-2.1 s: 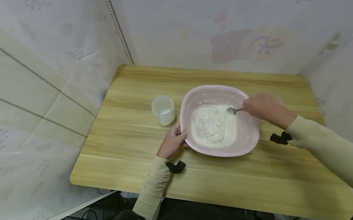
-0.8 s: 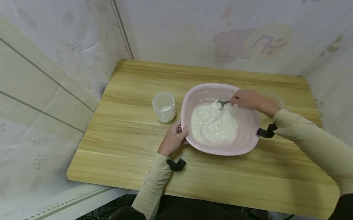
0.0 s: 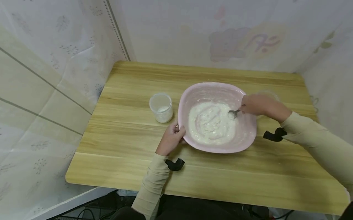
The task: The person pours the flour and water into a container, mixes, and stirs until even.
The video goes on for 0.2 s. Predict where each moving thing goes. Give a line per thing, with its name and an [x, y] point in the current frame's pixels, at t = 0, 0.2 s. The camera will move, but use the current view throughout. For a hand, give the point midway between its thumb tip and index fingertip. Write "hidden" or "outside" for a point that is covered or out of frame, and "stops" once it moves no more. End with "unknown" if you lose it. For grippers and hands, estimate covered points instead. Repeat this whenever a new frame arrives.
metal spoon: [236, 112] [225, 109]
right hand: [237, 111] [226, 107]

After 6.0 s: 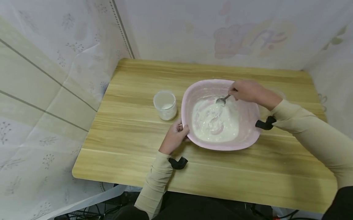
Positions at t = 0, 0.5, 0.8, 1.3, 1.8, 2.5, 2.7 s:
metal spoon: [224, 99] [218, 115] [223, 109] [232, 100] [220, 134] [225, 107] [226, 100]
right hand: [225, 95] [221, 111] unknown

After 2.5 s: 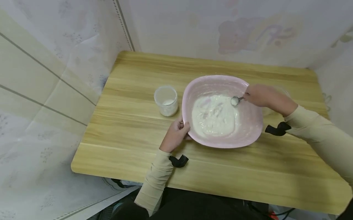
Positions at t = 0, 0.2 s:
metal spoon: [228, 103] [230, 95]

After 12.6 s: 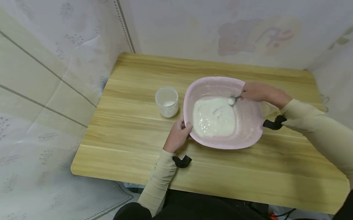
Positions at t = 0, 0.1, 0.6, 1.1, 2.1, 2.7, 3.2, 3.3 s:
metal spoon: hidden [230, 97] [201, 115] [228, 110] [233, 131] [200, 109] [230, 101] [234, 100]

